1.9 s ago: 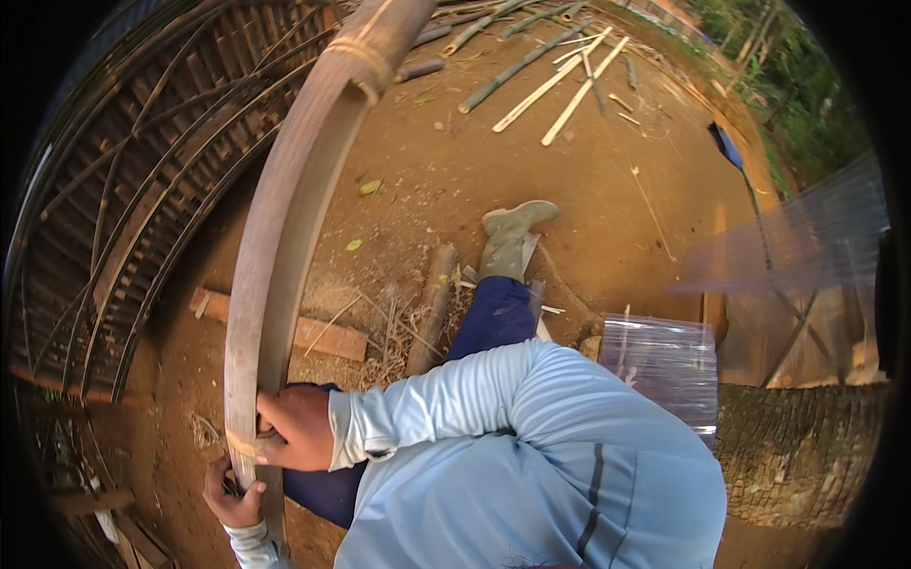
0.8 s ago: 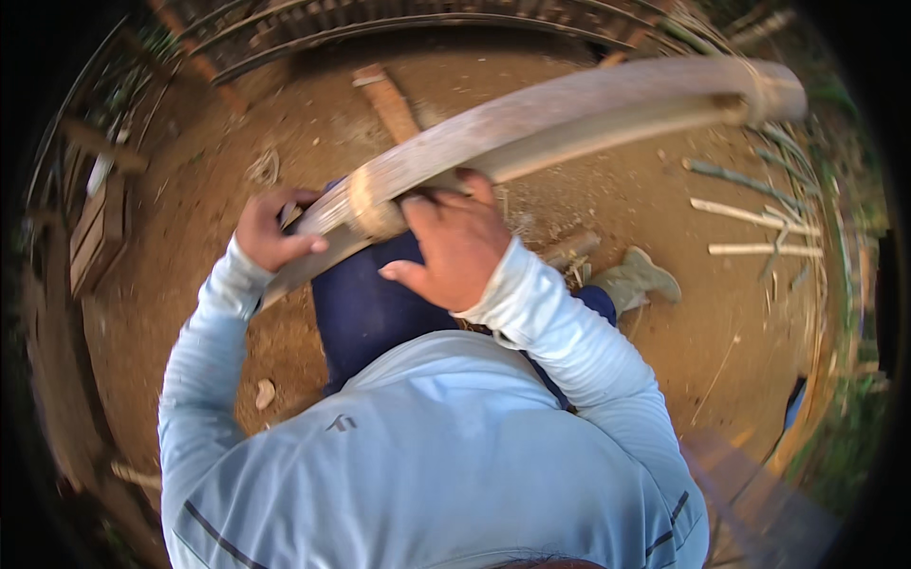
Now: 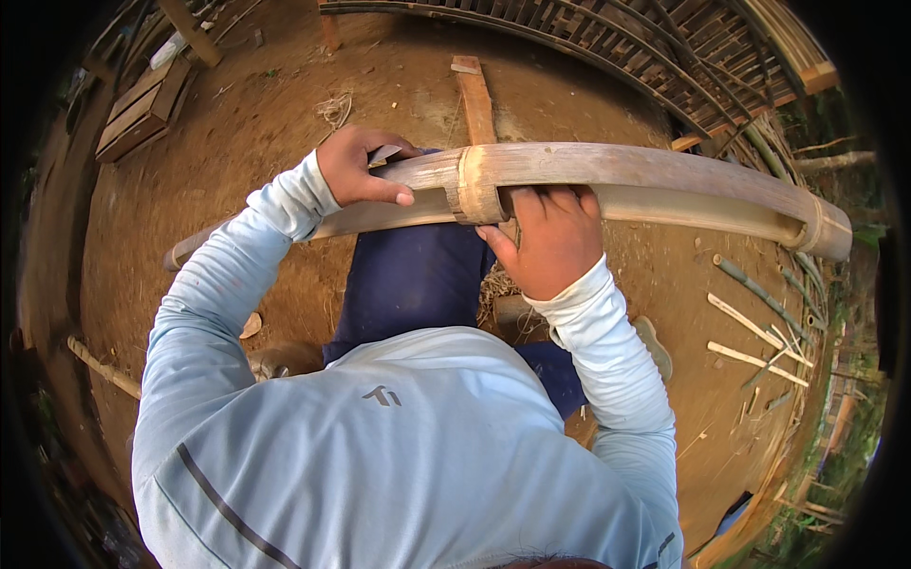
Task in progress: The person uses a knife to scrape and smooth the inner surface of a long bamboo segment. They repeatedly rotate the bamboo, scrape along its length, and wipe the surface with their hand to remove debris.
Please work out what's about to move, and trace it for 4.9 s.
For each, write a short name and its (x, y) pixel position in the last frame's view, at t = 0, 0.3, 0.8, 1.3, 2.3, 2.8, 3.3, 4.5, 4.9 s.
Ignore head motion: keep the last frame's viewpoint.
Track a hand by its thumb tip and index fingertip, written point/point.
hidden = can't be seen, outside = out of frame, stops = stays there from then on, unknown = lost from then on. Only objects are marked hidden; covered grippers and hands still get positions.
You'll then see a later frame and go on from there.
long bamboo segment with carved openings: (475, 184) (473, 178) (470, 156) (466, 165) (453, 195) (461, 197) (450, 198) (412, 171) (466, 202)
small metal knife: (383, 154) (376, 143) (381, 107) (379, 117) (353, 173) (354, 167) (347, 163) (343, 161) (348, 170)
left hand: (408, 206)/(407, 156) (404, 186)/(403, 152) (406, 139)/(389, 128) (404, 150)/(386, 138) (389, 212)/(370, 167) (384, 197)/(376, 166) (375, 188)/(365, 164) (371, 184)/(362, 162) (375, 191)/(366, 169)
right hand: (487, 243)/(513, 180) (498, 236)/(506, 195) (494, 198)/(509, 182) (494, 212)/(509, 196) (485, 269)/(506, 214) (698, 189)/(755, 201) (700, 176)/(748, 192) (748, 204)/(741, 186) (800, 142)/(770, 172)

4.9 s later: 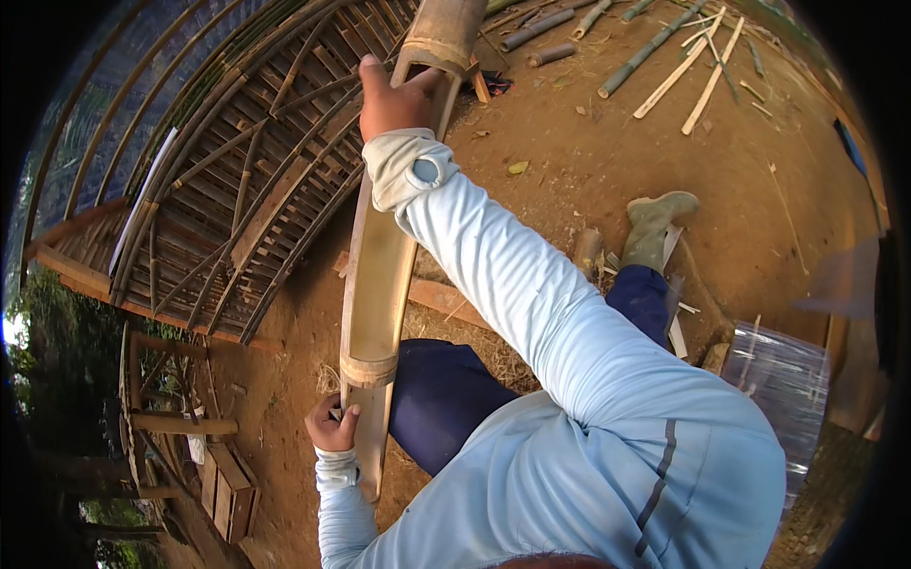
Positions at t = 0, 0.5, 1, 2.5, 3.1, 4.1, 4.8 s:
small metal knife: (336, 413) (342, 416) (354, 427) (356, 443) (354, 441) (346, 437) (342, 435)
left hand: (358, 406)/(345, 401) (364, 408)/(349, 396) (365, 422)/(348, 395) (369, 434)/(339, 409) (367, 433)/(340, 413) stops
right hand: (368, 57)/(430, 71) (416, 150)/(412, 106) (427, 129)/(430, 86) (486, 112)/(464, 94) (433, 108)/(418, 85) (500, 84)/(449, 65) (494, 90)/(445, 65)

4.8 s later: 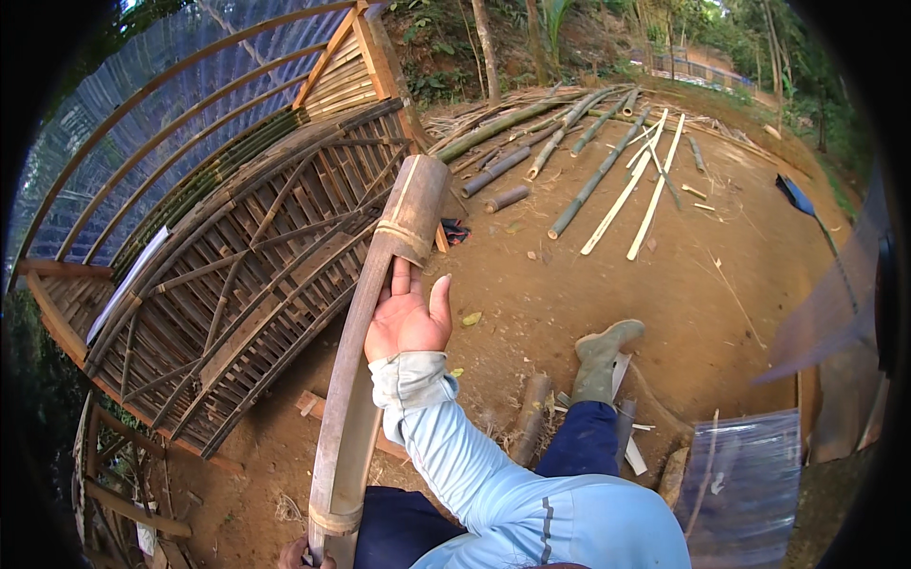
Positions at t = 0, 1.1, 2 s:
right hand: (449, 275)/(410, 246) (401, 257)/(381, 248) (362, 263)/(361, 259)

